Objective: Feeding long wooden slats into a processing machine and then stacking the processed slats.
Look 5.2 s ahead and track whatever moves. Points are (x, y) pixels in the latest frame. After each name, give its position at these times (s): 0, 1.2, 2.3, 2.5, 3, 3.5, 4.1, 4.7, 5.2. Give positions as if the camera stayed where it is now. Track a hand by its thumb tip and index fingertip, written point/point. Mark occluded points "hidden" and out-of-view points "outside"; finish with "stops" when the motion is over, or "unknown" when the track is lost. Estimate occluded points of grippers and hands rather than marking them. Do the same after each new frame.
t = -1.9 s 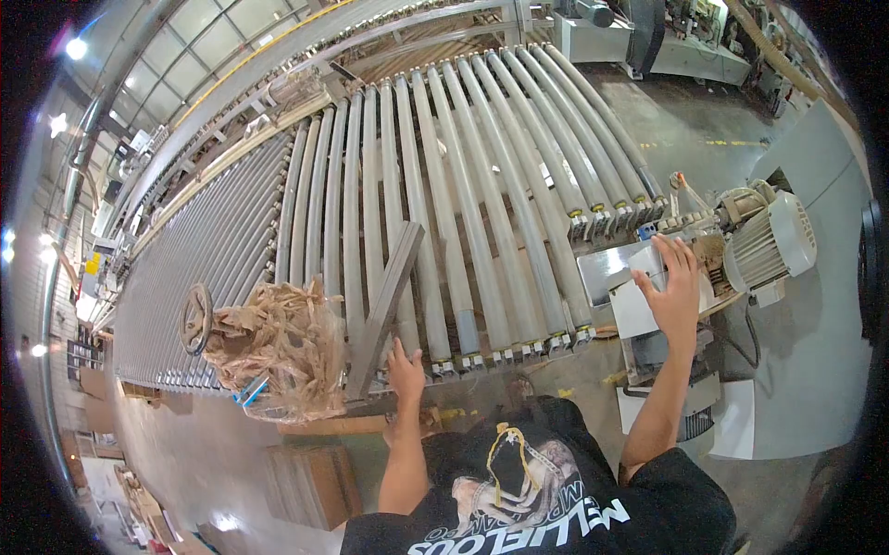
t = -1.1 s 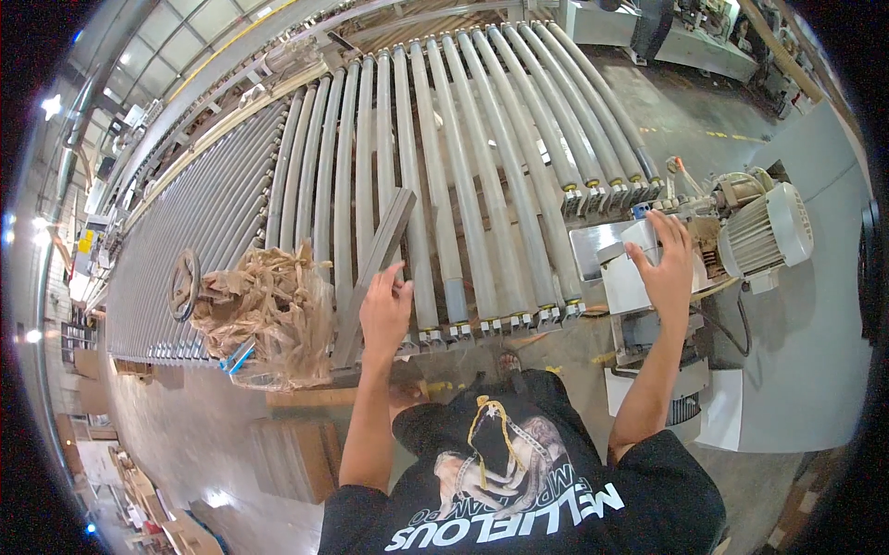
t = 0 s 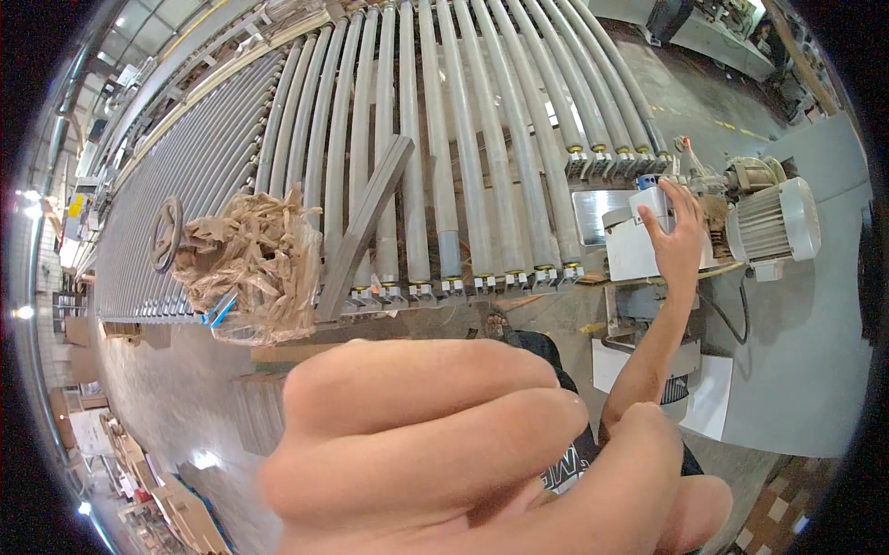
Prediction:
long grey wooden slat: hidden hidden (582, 229) (582, 229) (571, 233) (559, 242) (458, 252) (381, 234) (375, 235)
left hand: (608, 505)/(660, 488) (458, 318)/(453, 313) (424, 483)/(474, 464) (405, 475)/(453, 469) (548, 250)/(532, 214) (519, 264)/(514, 236) (407, 319)/(399, 309) (359, 316)/(351, 314) (345, 315)/(338, 326)

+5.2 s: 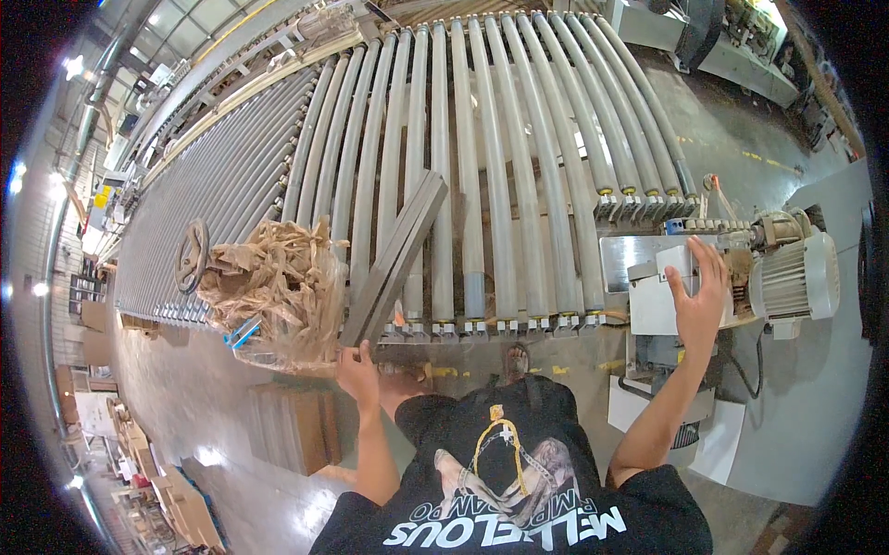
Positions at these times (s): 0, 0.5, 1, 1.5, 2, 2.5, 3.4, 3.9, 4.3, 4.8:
left hand: (366, 344)/(358, 354) (373, 349)/(355, 352) (371, 343)/(349, 351) (374, 342)/(361, 354) (371, 338)/(359, 349) (403, 344)/(400, 352) (482, 347)/(474, 340) (473, 353)/(468, 345) (482, 332)/(480, 325) (465, 326)/(466, 321)

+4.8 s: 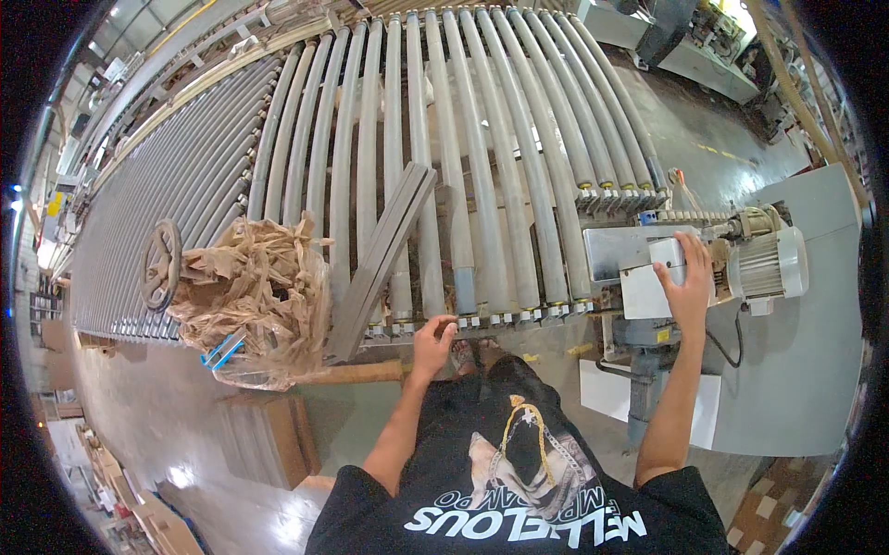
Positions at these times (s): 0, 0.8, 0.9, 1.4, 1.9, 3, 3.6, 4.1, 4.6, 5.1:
left hand: (454, 324)/(453, 318) (485, 313)/(482, 307) (486, 314)/(484, 308) (490, 317)/(484, 307) (492, 323)/(487, 310) stops

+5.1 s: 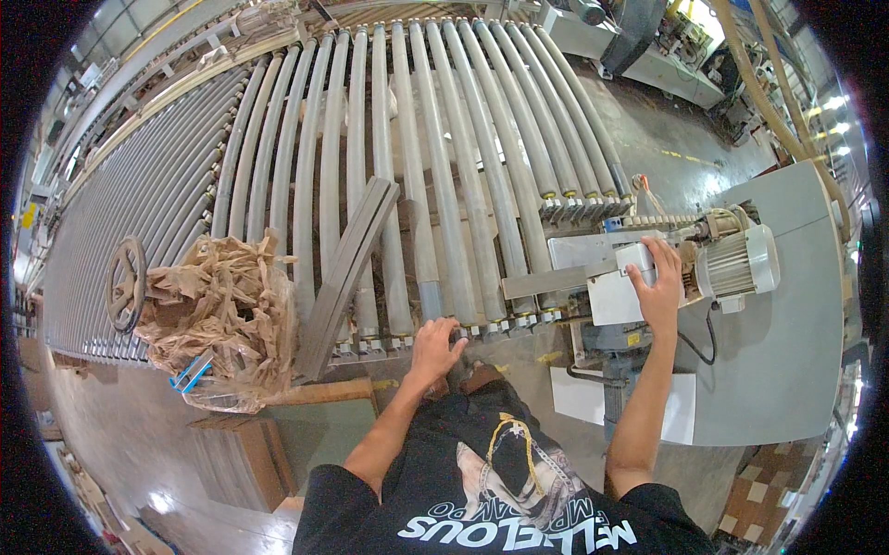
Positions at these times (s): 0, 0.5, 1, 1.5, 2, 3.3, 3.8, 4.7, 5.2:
long grey wooden slat: (563, 279) (559, 279) (557, 286) (445, 306) (378, 284) (364, 275) hidden hidden hidden
left hand: (465, 340)/(456, 324) (541, 286)/(529, 260) (525, 310)/(515, 290) (388, 368)/(379, 369) (353, 360)/(334, 358) (342, 334)/(305, 322) (405, 332)/(383, 313) (422, 345)/(406, 320) (426, 337)/(410, 314)

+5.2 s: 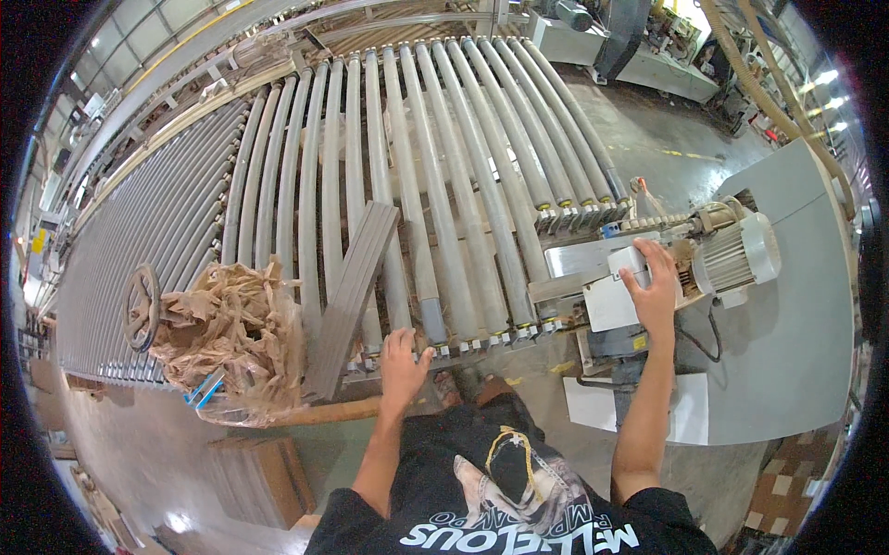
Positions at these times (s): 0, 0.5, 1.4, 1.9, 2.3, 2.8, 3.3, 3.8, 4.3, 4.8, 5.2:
long grey wooden slat: (569, 284) (566, 284) (480, 308) (414, 310) (380, 303) (373, 295) (373, 294) (372, 297) hidden hidden hidden
long grey wooden slat: hidden hidden hidden hidden hidden hidden (610, 265) (610, 265) (610, 265) (577, 297) (507, 310)
left hand: (430, 352)/(414, 331) (542, 302)/(533, 275) (437, 384)/(417, 377) (382, 398)/(369, 399) (354, 389)/(341, 392) (346, 377)/(333, 382) (344, 368)/(303, 357) (346, 356)/(303, 349) (431, 321)/(396, 302) (538, 326)/(537, 293) (441, 381)/(432, 360)

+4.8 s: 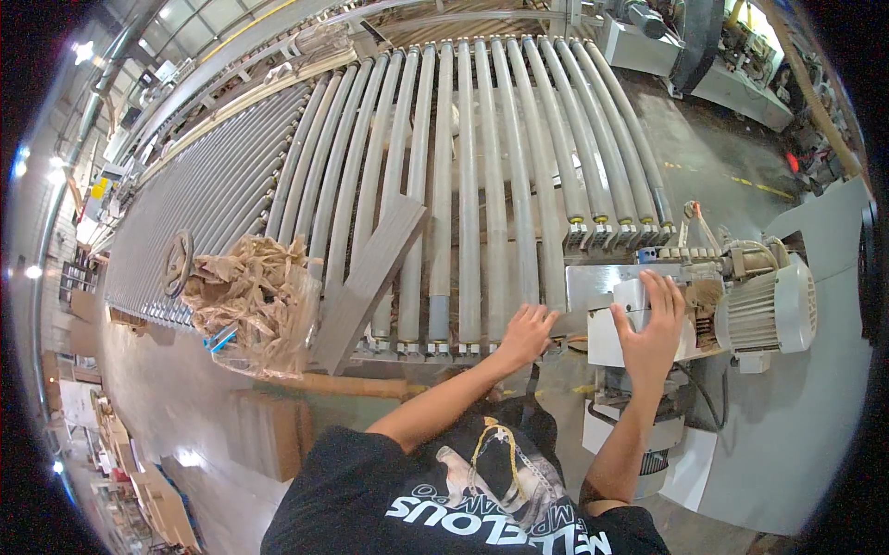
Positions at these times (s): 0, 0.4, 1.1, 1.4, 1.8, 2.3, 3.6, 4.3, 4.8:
stack of grey wooden slats: (368, 282) (368, 282) (368, 282) (368, 282) (368, 282) (374, 281) (380, 291) (387, 295) (386, 408)
long grey wooden slat: (569, 322) (501, 320) (392, 293) (393, 294) (398, 300) (403, 300) hidden hidden hidden
left hand: (549, 343)/(554, 308) (440, 375)/(436, 353) (373, 355)/(361, 353) (371, 356)/(358, 356) (354, 377)/(328, 372) (332, 375)/(328, 371) (341, 376)/(317, 373) (379, 379)/(339, 370) (361, 471)/(357, 459)

